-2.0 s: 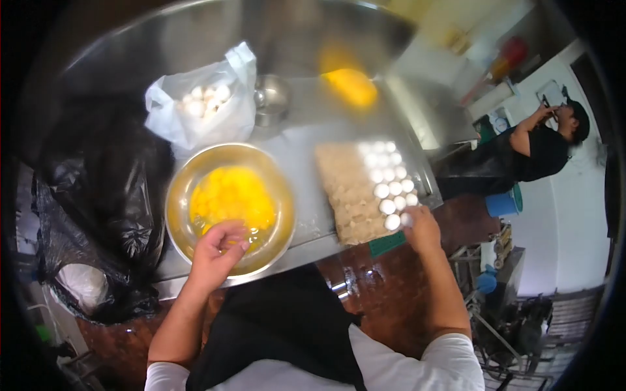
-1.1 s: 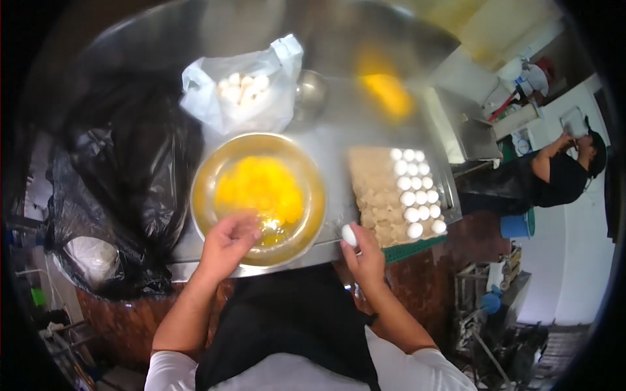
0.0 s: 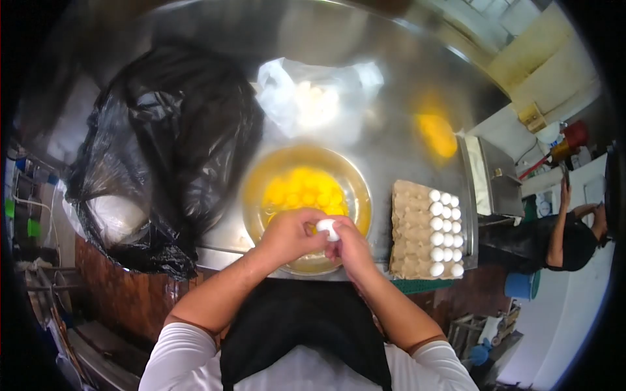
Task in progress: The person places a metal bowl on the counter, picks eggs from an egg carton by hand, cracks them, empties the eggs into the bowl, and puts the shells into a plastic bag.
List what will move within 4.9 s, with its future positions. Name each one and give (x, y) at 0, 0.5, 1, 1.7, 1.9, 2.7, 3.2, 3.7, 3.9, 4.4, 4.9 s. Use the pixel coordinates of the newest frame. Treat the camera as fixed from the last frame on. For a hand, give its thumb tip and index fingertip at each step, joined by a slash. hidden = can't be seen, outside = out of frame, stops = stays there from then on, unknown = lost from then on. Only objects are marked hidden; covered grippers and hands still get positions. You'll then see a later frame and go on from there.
white egg: (328, 230) (323, 221) (310, 209) hidden hidden hidden hidden hidden hidden hidden hidden
white egg: (436, 270) (436, 270) (436, 270) (436, 270) (436, 270) (434, 252) (377, 262) (378, 256) (373, 248) (330, 231) (326, 225)
left hand: (326, 237)/(326, 223) (314, 230)/(317, 215) (299, 227)/(287, 196) (271, 230)/(268, 214) (291, 228)/(288, 211) (292, 235)/(291, 218) (287, 229)/(286, 212) (296, 231)/(296, 215) (316, 244)/(318, 222) (329, 241)/(330, 220) (323, 232)/(322, 219)
right hand: (338, 224)/(324, 223) (326, 222)/(325, 218) (321, 200)/(313, 201) (442, 219)/(445, 212) (446, 254)/(452, 252) (443, 247)/(428, 248) (375, 268)/(384, 254) (376, 260)/(380, 249) (384, 242)/(366, 240) (343, 220)/(326, 224) (335, 214)/(323, 221)

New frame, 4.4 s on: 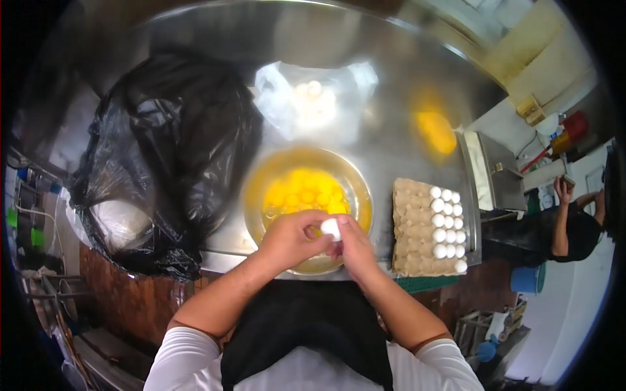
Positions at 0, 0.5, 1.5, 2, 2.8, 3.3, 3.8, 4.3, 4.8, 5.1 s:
white egg: (331, 230) (326, 224) (319, 221) hidden hidden hidden hidden hidden hidden hidden
white egg: (450, 251) (450, 251) (450, 251) (450, 250) (451, 249) (458, 244) (390, 256) (379, 251) (341, 236) (337, 233)
left hand: (329, 240)/(330, 219) (323, 232)/(323, 219) (315, 231)/(310, 202) (282, 238)/(276, 213) (302, 234)/(302, 216) (288, 233)/(287, 214) (306, 234)/(307, 216) (334, 249)/(338, 226) (337, 246)/(339, 229) (336, 241)/(335, 225)
right hand: (343, 218)/(327, 223) (335, 213)/(324, 221) (325, 215)/(316, 221) (354, 97)/(373, 85) (449, 260)/(449, 246) (456, 246)/(458, 242) (384, 263)/(393, 249) (391, 249)/(372, 243) (352, 227)/(335, 230) (346, 225)/(332, 228)

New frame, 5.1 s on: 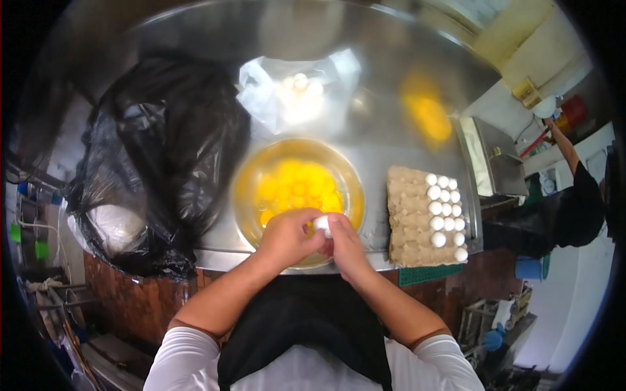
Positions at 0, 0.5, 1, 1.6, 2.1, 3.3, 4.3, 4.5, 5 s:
white egg: (324, 226) (319, 216) (320, 206) hidden hidden hidden hidden hidden hidden
white egg: (438, 239) (438, 239) (438, 239) (438, 239) (440, 237) (376, 241) (318, 218) (316, 215) (312, 213)
left hand: (323, 234)/(323, 218) (311, 225)/(313, 213) (309, 221)/(297, 183) (272, 230)/(266, 204) (288, 219)/(285, 194) (298, 227)/(299, 202) (317, 228)/(317, 209) (314, 225)/(316, 209) (310, 221)/(315, 207)
right hand: (334, 217)/(320, 221) (325, 212)/(323, 213) (330, 192)/(312, 197) (361, 169)/(360, 158) (435, 237)/(446, 236) (372, 246)/(377, 232) (327, 205)/(314, 214) (324, 202)/(312, 213) (320, 200)/(306, 211)

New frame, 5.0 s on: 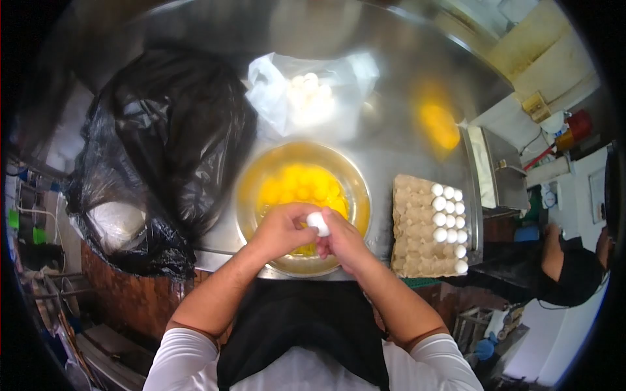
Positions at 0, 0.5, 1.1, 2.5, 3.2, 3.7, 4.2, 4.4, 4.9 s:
white egg: (451, 237) (451, 237) (451, 237) (461, 233) (375, 262) (353, 247) (329, 232) (324, 227) (326, 212)
left hand: (316, 232)/(321, 218) (304, 232)/(314, 215) (314, 233)/(307, 199) (286, 239)/(283, 216) (299, 242)/(298, 219) (343, 259)/(346, 234) (326, 243)/(326, 225) (321, 237)/(322, 221) (316, 228)/(318, 202)
right hand: (327, 211)/(312, 221) (323, 214)/(321, 216) (325, 197)/(307, 209) (457, 239)/(464, 232) (374, 268)/(382, 251) (372, 235)/(348, 234) (341, 222)/(325, 228) (334, 218)/(323, 223) (334, 210)/(330, 207)

